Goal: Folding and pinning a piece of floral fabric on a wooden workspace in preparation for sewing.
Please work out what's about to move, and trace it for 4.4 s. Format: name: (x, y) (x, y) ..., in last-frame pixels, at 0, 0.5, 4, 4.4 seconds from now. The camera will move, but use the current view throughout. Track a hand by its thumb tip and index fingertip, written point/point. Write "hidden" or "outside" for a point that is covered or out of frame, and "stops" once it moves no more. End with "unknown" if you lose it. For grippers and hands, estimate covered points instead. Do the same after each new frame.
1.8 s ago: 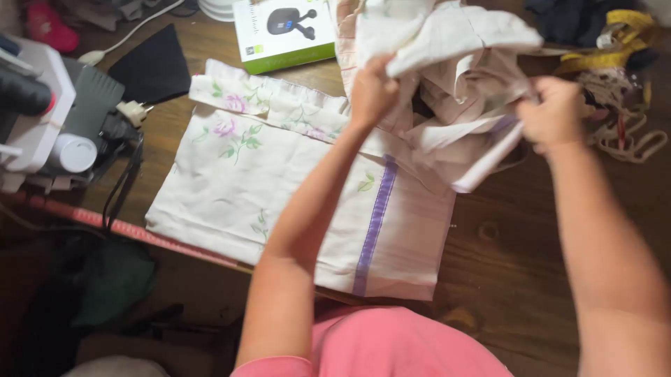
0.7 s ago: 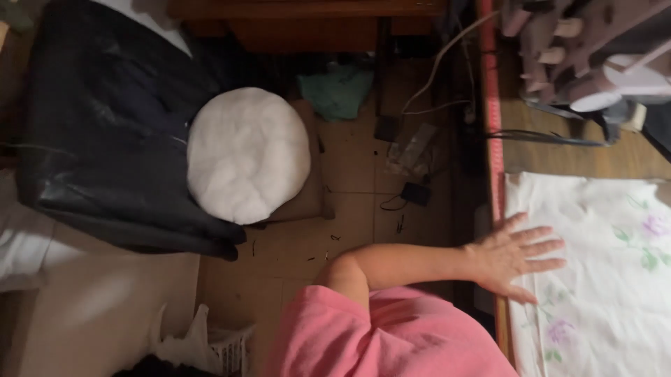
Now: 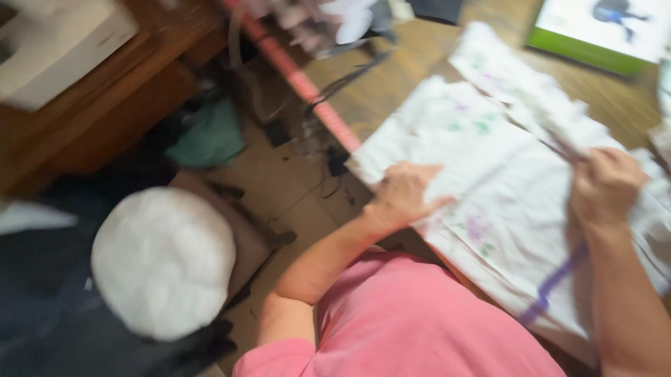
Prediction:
white floral fabric with ruffle and purple trim: (519, 183) (520, 203) (538, 208) (539, 237)
left hand: (454, 202)/(442, 168) (488, 55)/(475, 68) (453, 94)/(457, 52) (409, 162)/(397, 119)
right hand: (584, 165)/(586, 155) (581, 186)/(583, 172) unknown

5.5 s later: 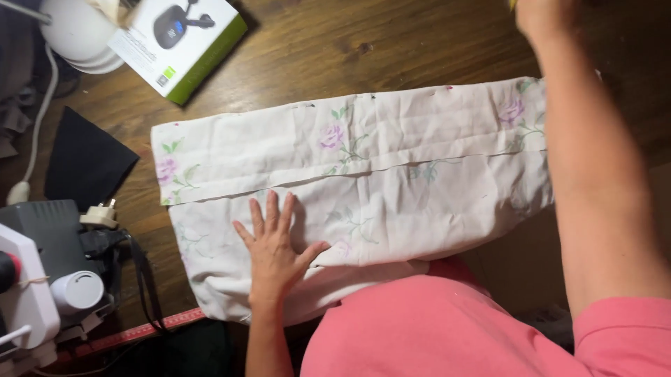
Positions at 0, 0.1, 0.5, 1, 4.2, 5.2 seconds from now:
white floral fabric with ruffle and purple trim: (362, 194) (362, 194) (364, 195) (374, 175) (368, 178) (364, 167)
left hand: (329, 246)/(291, 195) (319, 242)/(283, 195) (315, 187)/(283, 146) (305, 212)/(266, 173) (188, 166)/(186, 154) (178, 151)/(171, 156)

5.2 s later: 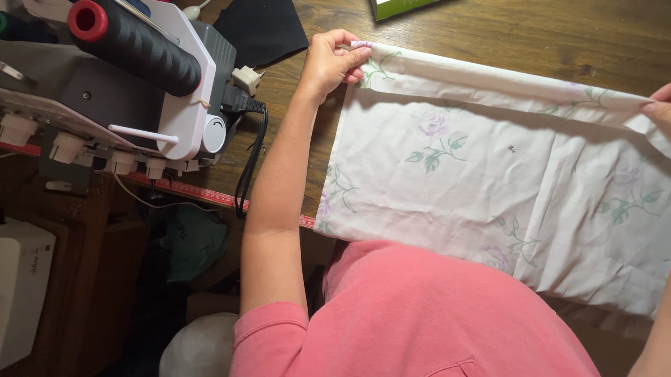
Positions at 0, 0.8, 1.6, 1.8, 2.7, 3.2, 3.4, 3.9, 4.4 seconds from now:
white floral fabric with ruffle and purple trim: (514, 173) (528, 183) (523, 175) (522, 173) (522, 187) (522, 188) (519, 188) stops
left hand: (371, 51)/(362, 51) (366, 72)/(364, 62) (368, 47)/(365, 43) (368, 40)/(367, 37) (351, 99)/(360, 94) (364, 105)/(356, 77) (358, 101)/(346, 80) (367, 101)/(366, 94) (386, 111)/(404, 102)
right hand: (637, 111)/(642, 103) (611, 150)/(613, 130) (611, 121)/(626, 111) (624, 119)/(629, 110) (632, 164)/(619, 160) (599, 166)/(605, 143) (580, 151)/(580, 148) (582, 165)/(580, 159) (515, 126)/(513, 126)

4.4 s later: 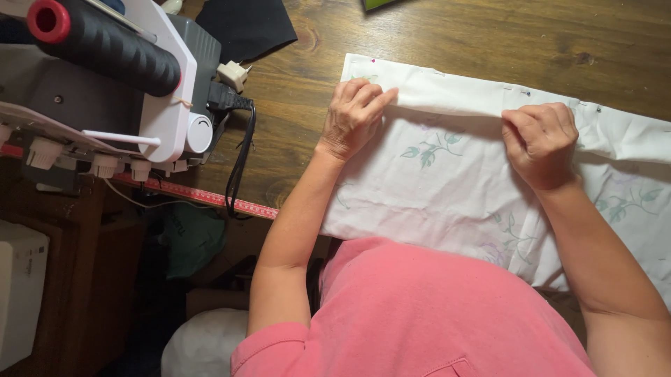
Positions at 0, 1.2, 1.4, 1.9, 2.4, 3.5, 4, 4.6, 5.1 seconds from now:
white floral fabric with ruffle and purple trim: (508, 183) (524, 175) (525, 174) (526, 170) (554, 190) (519, 160) (505, 158) (536, 180) (540, 183)
left hand: (376, 101)/(393, 91) (366, 85)/(347, 85) (357, 74)/(346, 62) (362, 89)/(365, 67) (366, 82)/(368, 57) (358, 87)/(358, 71) (352, 73)/(348, 47) (357, 81)/(356, 75) (360, 83)/(358, 75)
right hand: (509, 115)/(507, 114) (401, 154)/(408, 101) (406, 130)/(411, 101) (391, 111)/(380, 92) (382, 135)/(386, 94) unknown

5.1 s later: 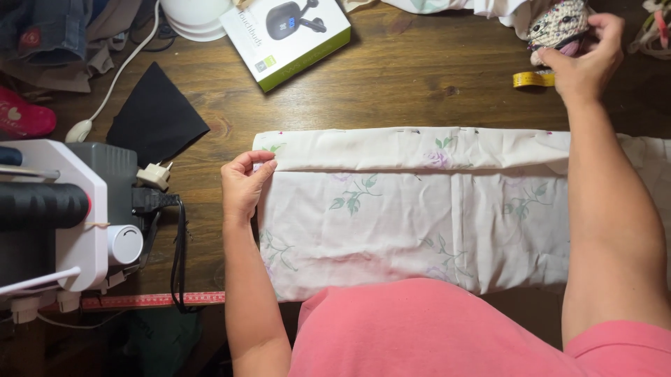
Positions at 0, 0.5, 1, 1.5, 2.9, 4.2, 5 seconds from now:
white floral fabric with ruffle and purple trim: (451, 207) (428, 207) (405, 206) (416, 200) (422, 202) (448, 207) (449, 210)
crocheted pincushion: (559, 29) (358, 88) stops
red-headed sewing pin: hidden hidden (377, 69) (298, 146) (288, 150) (280, 152) (280, 152)
left hand: (276, 162)/(272, 156) (274, 164)/(272, 159) (274, 163)/(270, 152) (277, 162)/(269, 145) (271, 171)/(268, 152) (339, 149)/(330, 152) (330, 170)/(336, 148)
right hand: (540, 49)/(585, 19) (362, 109)/(372, 82) (360, 83)/(363, 85) (284, 148)/(285, 152) (279, 162)/(275, 150) (451, 146)/(445, 150) (456, 158)/(441, 160)

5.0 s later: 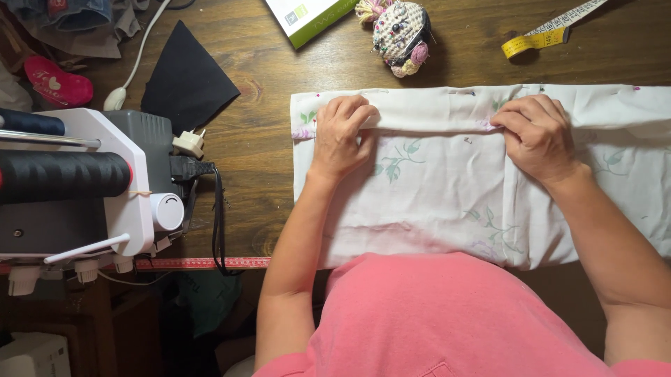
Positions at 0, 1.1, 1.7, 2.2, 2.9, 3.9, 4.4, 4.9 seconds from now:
white floral fabric with ruffle and purple trim: (498, 178) (483, 163) (483, 163) (483, 163) (483, 163) (467, 171) (462, 169) (472, 179)
small sewing pin: hidden hidden hidden hidden (401, 80) (391, 104) (385, 111) hidden
left hand: (365, 135)/(372, 110) (414, 149)/(404, 107) (418, 154)/(419, 121) (421, 154)/(423, 122) (422, 154)/(422, 122) (388, 140)/(387, 134) (379, 123)/(376, 118) (379, 139)/(380, 109)
right hand: (512, 118)/(494, 122) (393, 165)/(409, 105) (397, 36)/(403, 19) (398, 25)/(411, 26) (399, 57)/(404, 65) (390, 102)/(395, 99) (385, 112)/(386, 106) (423, 124)/(420, 105)

